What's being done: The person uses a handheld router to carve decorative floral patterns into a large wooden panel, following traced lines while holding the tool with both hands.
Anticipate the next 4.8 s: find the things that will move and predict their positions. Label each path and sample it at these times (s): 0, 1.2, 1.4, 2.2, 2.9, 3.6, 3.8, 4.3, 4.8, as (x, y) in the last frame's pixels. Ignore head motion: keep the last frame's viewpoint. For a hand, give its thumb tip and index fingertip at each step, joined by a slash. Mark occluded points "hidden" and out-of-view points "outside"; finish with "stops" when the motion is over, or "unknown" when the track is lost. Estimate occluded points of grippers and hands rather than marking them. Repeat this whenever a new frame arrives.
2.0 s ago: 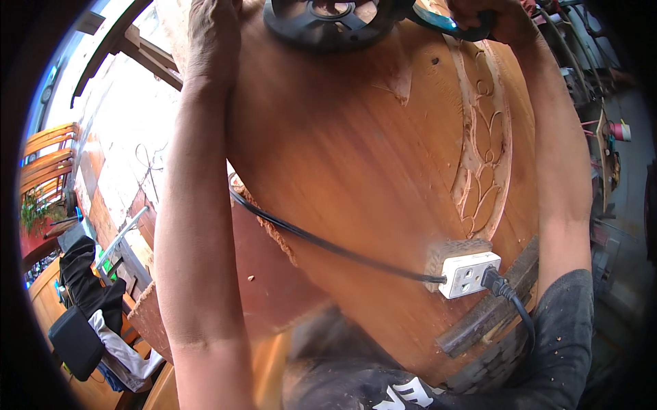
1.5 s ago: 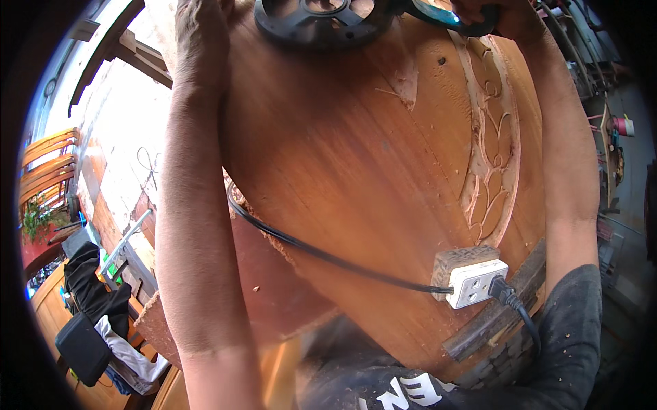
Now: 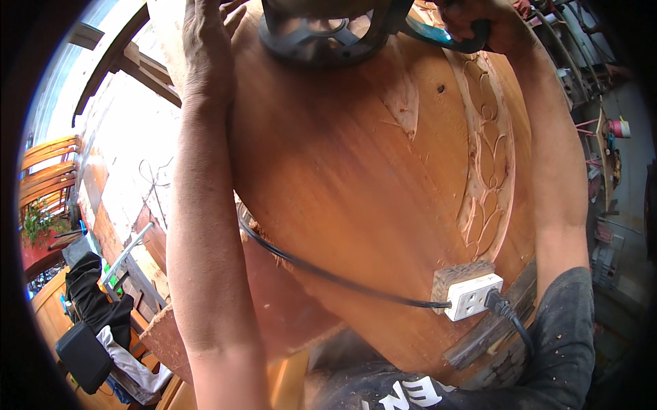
teal and metal handheld router: (328, 13) (327, 14) (324, 13) (321, 6) (317, 4) outside outside outside outside

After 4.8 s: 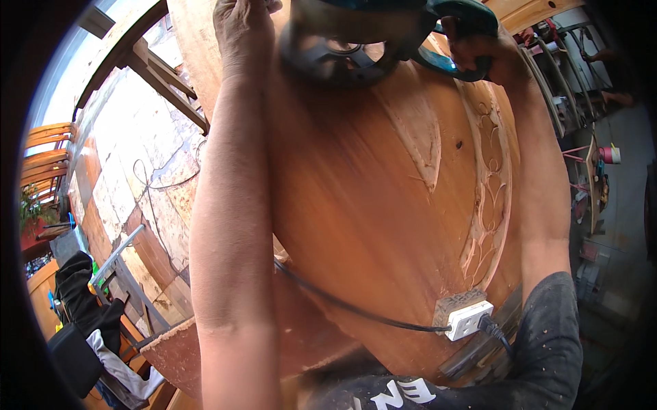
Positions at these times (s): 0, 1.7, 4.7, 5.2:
teal and metal handheld router: (349, 30) (338, 17) outside outside
right hand: (467, 50)/(448, 30) (453, 35)/(427, 9) unknown

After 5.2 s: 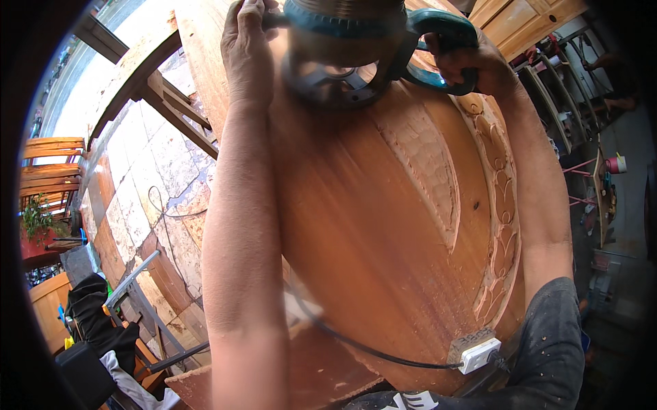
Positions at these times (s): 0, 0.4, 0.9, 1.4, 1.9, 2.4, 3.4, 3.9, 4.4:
teal and metal handheld router: (344, 51) (341, 49) (339, 46) (337, 41) (334, 41) (331, 37) (325, 30) (325, 25) (322, 24)
left hand: (249, 3)/(270, 1) outside outside outside outside outside outside outside outside

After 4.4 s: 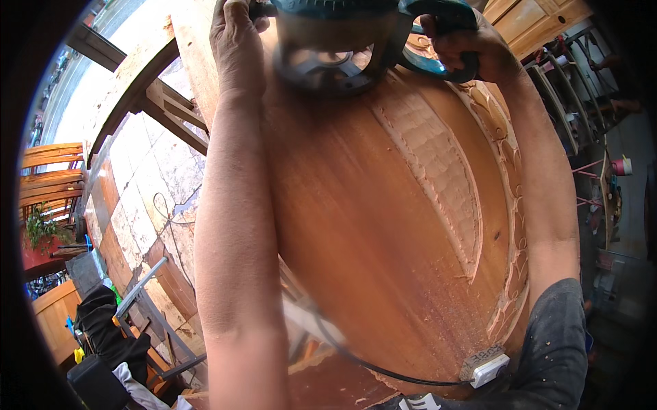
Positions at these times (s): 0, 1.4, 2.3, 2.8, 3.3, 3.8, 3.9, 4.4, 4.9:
teal and metal handheld router: (337, 35) (327, 29) (322, 24) (319, 20) (317, 18) (313, 15) (312, 16) (309, 12) (307, 10)
right hand: (444, 40)/(420, 17) (437, 33)/(414, 9) (430, 26)/(410, 8) (426, 23)/(408, 8) unknown

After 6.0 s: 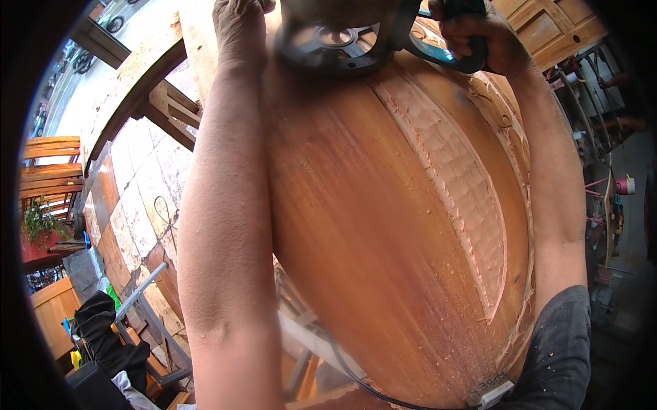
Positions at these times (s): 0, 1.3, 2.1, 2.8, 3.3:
teal and metal handheld router: (339, 15) (339, 10) (343, 10) (346, 7) outside
left hand: outside outside outside outside (239, 16)/(225, 4)
right hand: (458, 30)/outside (453, 23)/outside (453, 22)/(434, 2) (451, 20)/outside (445, 33)/(436, 1)

